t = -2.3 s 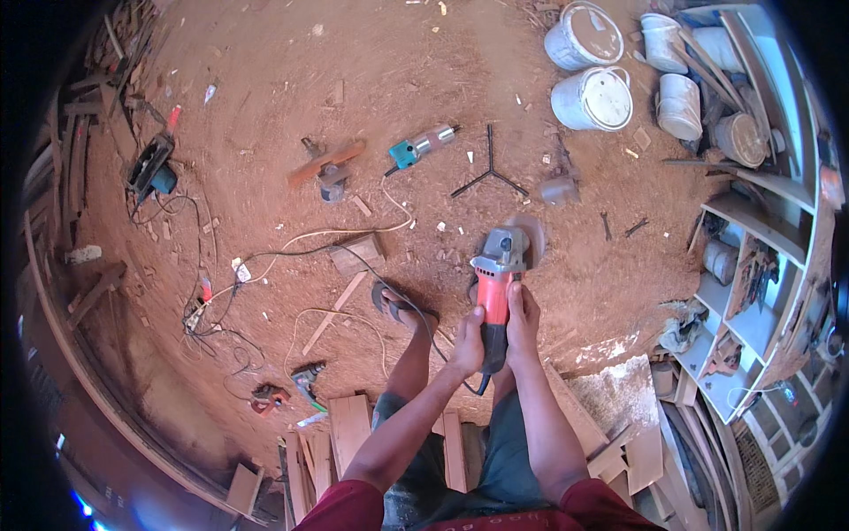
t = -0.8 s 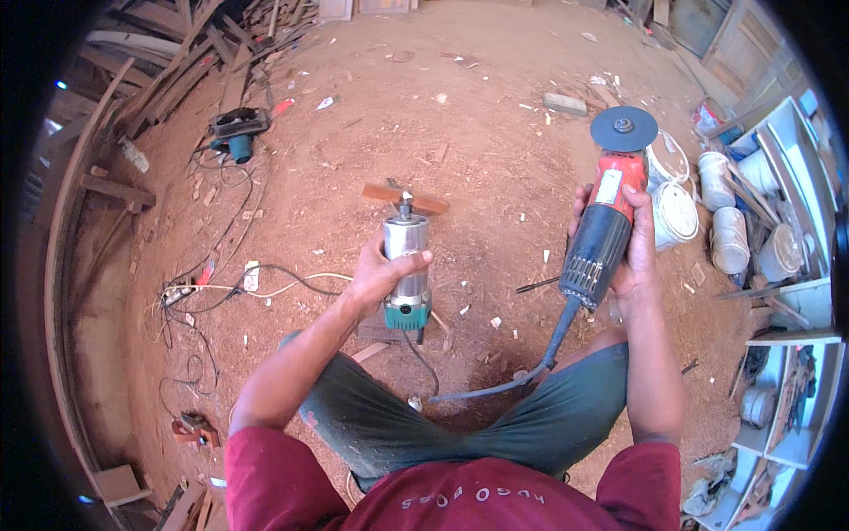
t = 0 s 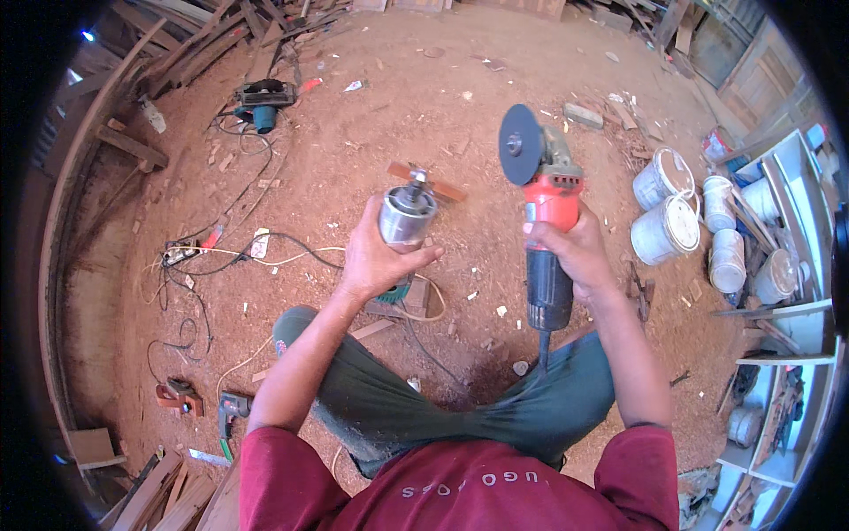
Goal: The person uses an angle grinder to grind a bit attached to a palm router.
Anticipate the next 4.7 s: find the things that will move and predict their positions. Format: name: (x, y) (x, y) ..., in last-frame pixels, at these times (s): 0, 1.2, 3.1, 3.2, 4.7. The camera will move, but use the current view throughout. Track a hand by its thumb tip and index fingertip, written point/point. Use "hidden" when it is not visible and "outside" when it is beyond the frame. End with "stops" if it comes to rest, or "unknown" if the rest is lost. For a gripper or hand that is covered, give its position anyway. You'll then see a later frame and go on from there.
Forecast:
red and black angle grinder: (550, 215) (531, 265) (531, 260) stops
silver and teal palm router: (402, 236) (429, 255) (434, 253) stops
left hand: (427, 247)/(402, 204) (436, 279)/(433, 227) stops
right hand: (526, 225)/(538, 203) (525, 269)/(512, 255) (518, 265)/(515, 257) (519, 265)/(515, 257) (526, 267)/(515, 256)

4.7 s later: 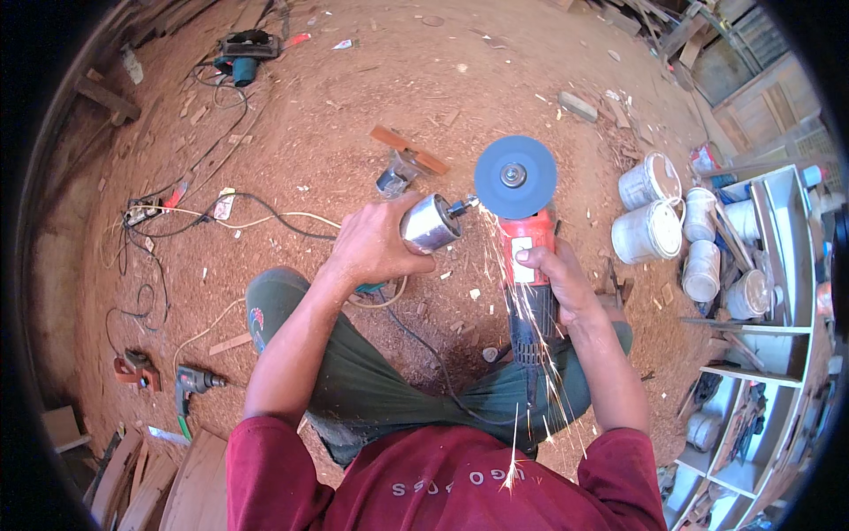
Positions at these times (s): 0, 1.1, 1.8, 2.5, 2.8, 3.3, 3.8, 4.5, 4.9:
red and black angle grinder: (527, 244) (527, 243) (558, 228) (535, 224) (525, 229) (516, 227) stops
silver and teal palm router: (422, 230) (422, 228) (412, 222) (399, 214) (405, 215) stops
left hand: (425, 262)/(422, 203) (423, 261)/(419, 203) (414, 253)/(406, 196) (402, 241)/(397, 187) stops
right hand: (522, 255)/(508, 241) (520, 255)/(509, 243) (537, 238)/(540, 217) (514, 241)/(522, 208) (505, 245)/(517, 214) (499, 247)/(508, 215) stops

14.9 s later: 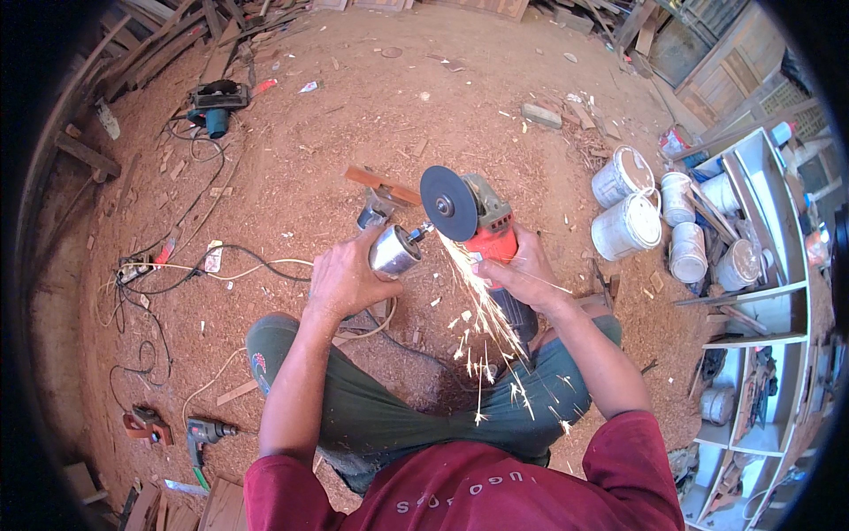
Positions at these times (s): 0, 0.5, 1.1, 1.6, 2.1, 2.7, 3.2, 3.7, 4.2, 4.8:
red and black angle grinder: (494, 246) (494, 246) (494, 246) (494, 246) (493, 246) (528, 234) (544, 230) (544, 233) (545, 235) (551, 235)
silver and teal palm router: (389, 258) (389, 257) (389, 257) (390, 257) (388, 257) (370, 262) (361, 272) (359, 270) (362, 267) (389, 271)
left hand: (393, 287)/(382, 231) (393, 286)/(381, 232) (394, 287)/(381, 232) (393, 288)/(381, 232) (392, 287)/(380, 233) (387, 288)/(382, 241) (372, 304)/(382, 239) (365, 295)/(384, 240) (369, 288)/(384, 221) (389, 234)/(398, 247)
right hand: (476, 268)/(482, 233) (477, 267)/(483, 234) (478, 265)/(483, 232) (476, 267)/(481, 234) (477, 267)/(482, 233) (517, 236)/(513, 224) (543, 227)/(528, 219) (543, 226)/(528, 225) (545, 227)/(529, 228) (553, 224)/(535, 221)

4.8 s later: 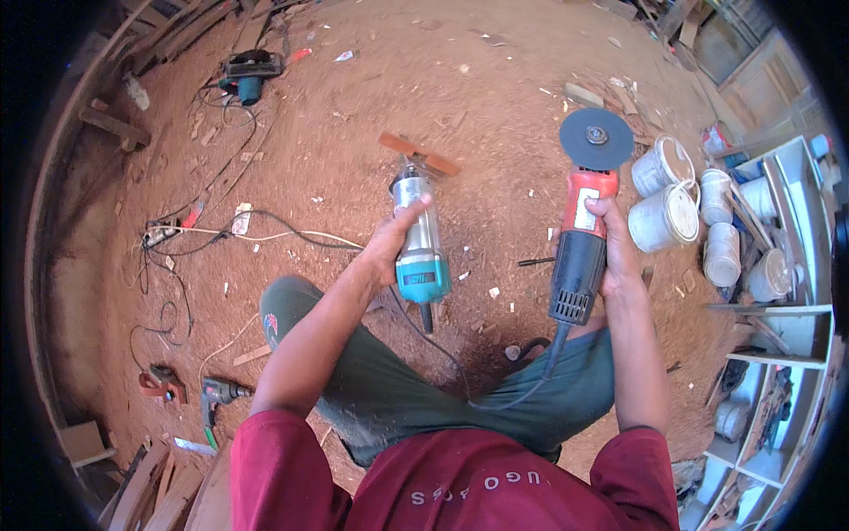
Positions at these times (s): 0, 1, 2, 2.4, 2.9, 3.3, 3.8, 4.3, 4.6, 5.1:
red and black angle grinder: (588, 212) (579, 226) (534, 251) stops
left hand: (419, 201)/(428, 216) (448, 250)/(430, 205) (427, 259)/(415, 217) (428, 262)/(419, 221) (428, 263)/(418, 222) (429, 264)/(419, 225) stops
right hand: (590, 201)/(571, 197) (576, 223)/(563, 214) (518, 257)/(519, 234) stops

